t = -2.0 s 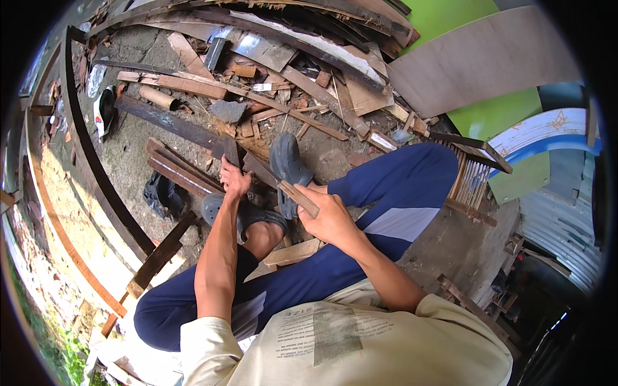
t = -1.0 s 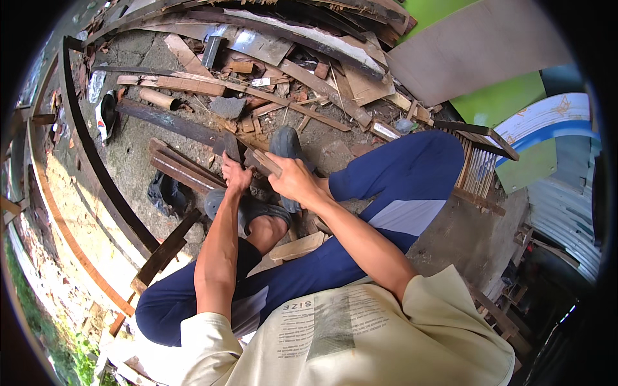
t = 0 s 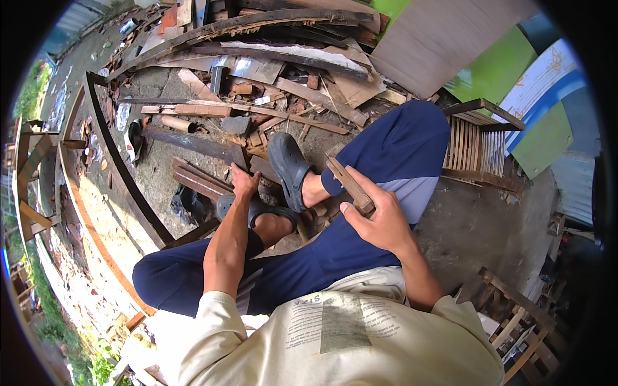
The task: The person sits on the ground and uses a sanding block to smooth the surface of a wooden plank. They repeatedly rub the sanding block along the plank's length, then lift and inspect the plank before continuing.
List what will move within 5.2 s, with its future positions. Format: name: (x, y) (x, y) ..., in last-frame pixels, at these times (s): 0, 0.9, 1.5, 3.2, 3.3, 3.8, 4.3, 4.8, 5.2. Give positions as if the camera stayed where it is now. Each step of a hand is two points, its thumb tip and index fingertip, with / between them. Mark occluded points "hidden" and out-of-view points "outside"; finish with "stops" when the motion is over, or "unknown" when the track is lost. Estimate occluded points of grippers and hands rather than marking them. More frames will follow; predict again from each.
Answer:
hand saw with wooden handle: (333, 166) (317, 145) (314, 135) (304, 160) (303, 160) (277, 167) (269, 167) (264, 161) (257, 158)
short dark wooden plank: (241, 166) (240, 178) (238, 184) (248, 184) (250, 185) (252, 169) (252, 171) (252, 174) (250, 176)
left hand: (259, 174)/(230, 162) (227, 161)/(221, 160) (227, 150)/(233, 152) (247, 163)/(227, 144) (249, 168)/(229, 145) (269, 180)/(238, 165) (273, 170)/(242, 174) (276, 179)/(243, 178) (271, 179)/(242, 180)
right hand: (346, 207)/(348, 169) (328, 184)/(329, 154) (322, 173)/(327, 149) (311, 186)/(311, 162) (312, 186)/(311, 161) (304, 187)/(298, 163) (279, 183)/(274, 162) (276, 177)/(269, 157) (270, 175)/(263, 151)

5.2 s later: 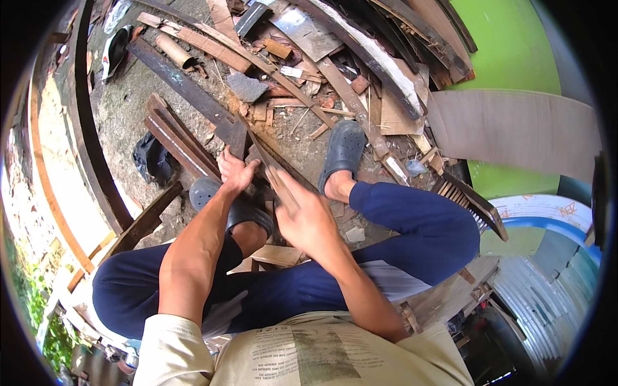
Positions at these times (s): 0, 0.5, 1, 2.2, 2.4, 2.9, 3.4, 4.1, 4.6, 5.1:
hand saw with wooden handle: (269, 169) (256, 145) (261, 153) (282, 179) (286, 188) (278, 171) (266, 150) (279, 173) (267, 159) (253, 130)
left hand: (259, 162)/(225, 146) (253, 158)/(222, 148) (252, 162)/(222, 150) (223, 129)/(219, 141) (220, 123)/(220, 135) (221, 134)/(214, 140) (221, 135)/(219, 140) stops
right hand: (279, 199)/(279, 162) (270, 192)/(272, 158) (276, 202)/(277, 165) (302, 210)/(299, 193) (307, 223)/(302, 208) (296, 200)/(293, 189) (282, 174)/(281, 162) (293, 193)/(292, 183) (284, 184)/(284, 172) (275, 165)/(274, 155)

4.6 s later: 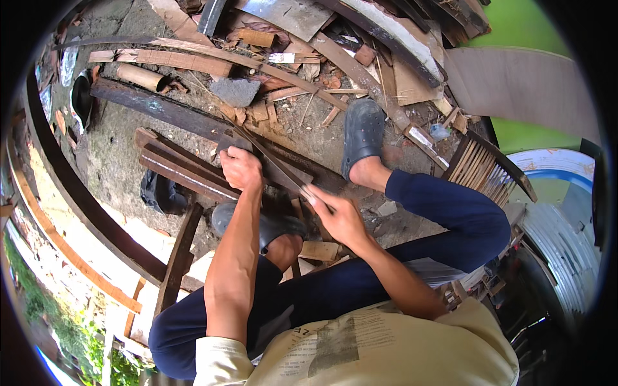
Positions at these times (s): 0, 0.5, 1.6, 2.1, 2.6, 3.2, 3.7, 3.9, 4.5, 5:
hand saw with wooden handle: (282, 169) (257, 141) (299, 185) (278, 164) (256, 139) (288, 176) (312, 201) (285, 161) (262, 151) (285, 173)
right hand: (308, 193)/(304, 178) (293, 174)/(289, 161) (326, 212)/(323, 197) (303, 187)/(301, 174) (293, 176)/(291, 164) (314, 206)/(311, 191) (335, 225)/(331, 209) (315, 192)/(312, 177) (295, 187)/(292, 171) (309, 203)/(306, 186)

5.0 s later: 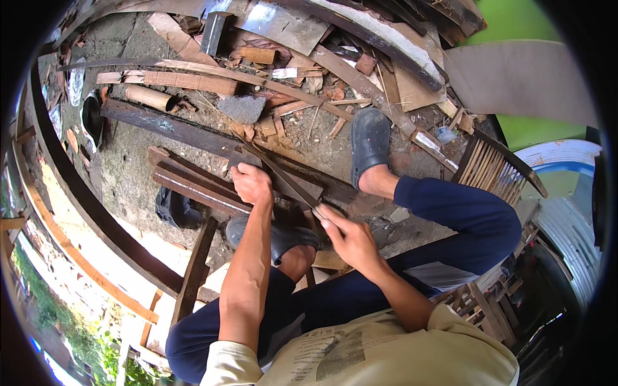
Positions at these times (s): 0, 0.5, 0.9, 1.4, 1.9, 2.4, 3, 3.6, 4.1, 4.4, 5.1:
hand saw with wooden handle: (295, 187) (301, 193) (301, 194) (304, 198) (310, 203) (306, 192) (266, 155) (257, 154) (260, 162) (301, 196) (247, 149)
small brown wooden block: (298, 187) (298, 187) (298, 187) (298, 187) (298, 187) (311, 174) (304, 146) stops
left hand: (239, 166)/(240, 170) (235, 166)/(237, 170) (238, 164)/(235, 166) (238, 165)/(241, 168) (241, 165)/(239, 169) (251, 162)/(254, 169) (240, 152)/(240, 156) (251, 169)/(231, 170) (233, 158)/(237, 166) (236, 163)/(236, 172) (237, 162)/(237, 171)
right hand: (319, 215)/(315, 199) (324, 220)/(320, 202) (324, 223)/(320, 206) (329, 226)/(325, 209) (337, 232)/(332, 216) (334, 224)/(330, 208) (286, 184)/(284, 166) (271, 174)/(267, 160) (281, 183)/(277, 170) (327, 221)/(323, 207) (281, 178)/(278, 168)

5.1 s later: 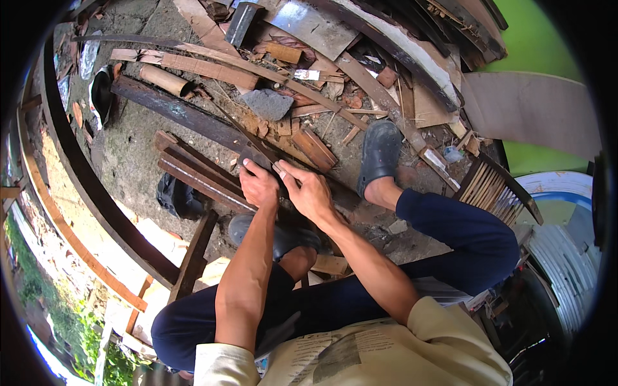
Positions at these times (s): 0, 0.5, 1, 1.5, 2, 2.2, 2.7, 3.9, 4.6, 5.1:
hand saw with wooden handle: (259, 147) (262, 149) (263, 149) (265, 152) (262, 148) (306, 197) (309, 203) (267, 155) (304, 196) (308, 197)
right hand: (291, 179)/(288, 168) (292, 182)/(290, 170) (293, 182)/(292, 170) (292, 178)/(292, 166) (291, 175)/(291, 164) (330, 227)/(329, 213) (331, 226)/(330, 213) (295, 183)/(295, 172) (325, 221)/(324, 207) (325, 220)/(324, 206)

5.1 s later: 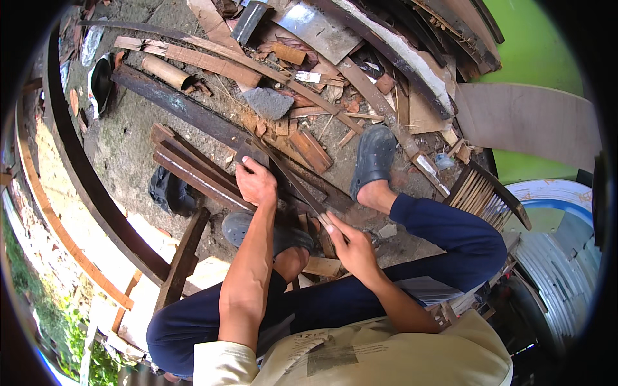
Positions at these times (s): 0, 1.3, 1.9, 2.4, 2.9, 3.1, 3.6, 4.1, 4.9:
hand saw with wooden handle: (306, 196) (299, 185) (322, 201) (326, 195) (292, 168) (294, 179) (290, 175) (266, 140) (337, 183)
short dark wooden plank: (253, 166) (254, 165) (254, 165) (249, 160) (250, 162) (247, 164) (249, 166) (251, 163) (247, 155)
left hand: (245, 155)/(245, 164) (247, 156)/(247, 167) (247, 155)/(249, 167) (239, 150)/(236, 156) (240, 151)/(234, 159) (239, 152)/(233, 161) (240, 154)/(238, 162) (241, 156)/(237, 164) (247, 143)/(234, 147)
right hand: (322, 220)/(321, 205) (324, 212)/(322, 198) (348, 229)/(346, 218) (348, 225)/(343, 211) (309, 190)/(305, 179) (316, 201)/(312, 192) (306, 191)/(302, 181) (291, 175)/(289, 166) (361, 210)/(356, 196)

